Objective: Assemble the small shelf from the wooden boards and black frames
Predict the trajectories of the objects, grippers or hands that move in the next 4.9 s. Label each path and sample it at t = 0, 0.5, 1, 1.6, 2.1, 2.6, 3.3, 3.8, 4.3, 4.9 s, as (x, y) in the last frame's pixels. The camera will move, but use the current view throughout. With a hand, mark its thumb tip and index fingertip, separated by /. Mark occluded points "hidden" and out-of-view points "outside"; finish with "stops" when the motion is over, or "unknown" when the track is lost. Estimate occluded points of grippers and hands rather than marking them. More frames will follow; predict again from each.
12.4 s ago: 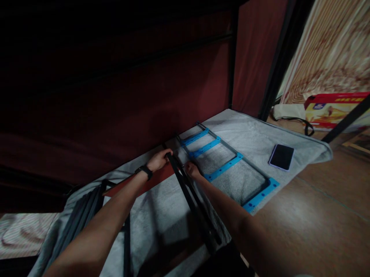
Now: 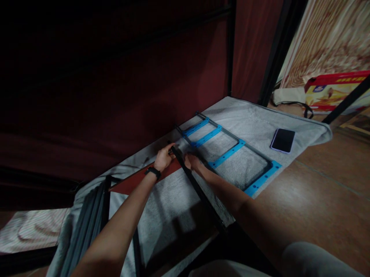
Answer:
small two-tier wooden shelf with black frames: (159, 206) (163, 206) (161, 213) (161, 214) (162, 214) (166, 210) (164, 211) (165, 211) (167, 209) (144, 202)
left hand: (175, 156)/(176, 145) (143, 164)/(138, 154) (102, 196)/(105, 194) (110, 193)/(107, 188) (112, 193)/(111, 188) unknown

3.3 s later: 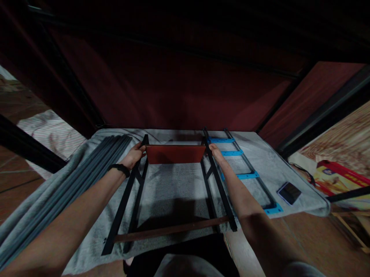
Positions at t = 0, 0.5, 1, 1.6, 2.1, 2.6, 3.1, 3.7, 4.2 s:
small two-tier wooden shelf with black frames: (175, 188) (175, 188) (177, 187) (180, 169) (175, 154) (174, 162) (174, 165) (169, 169) (173, 170)
left hand: (146, 147)/(146, 142) (146, 147)/(147, 142) (147, 148)/(148, 147) (131, 115)/(131, 116) (97, 118)/(113, 126) (86, 164)/(110, 154) (78, 183)/(102, 164) (61, 186)/(89, 166) (75, 183)/(92, 173)
right hand: (207, 144)/(210, 149) (208, 143)/(208, 149) (208, 145)/(207, 147) (225, 122)/(224, 122) (251, 119)/(237, 122) (253, 147)/(245, 146) (254, 157)/(246, 155) (248, 158)/(241, 163) (255, 160)/(249, 157)

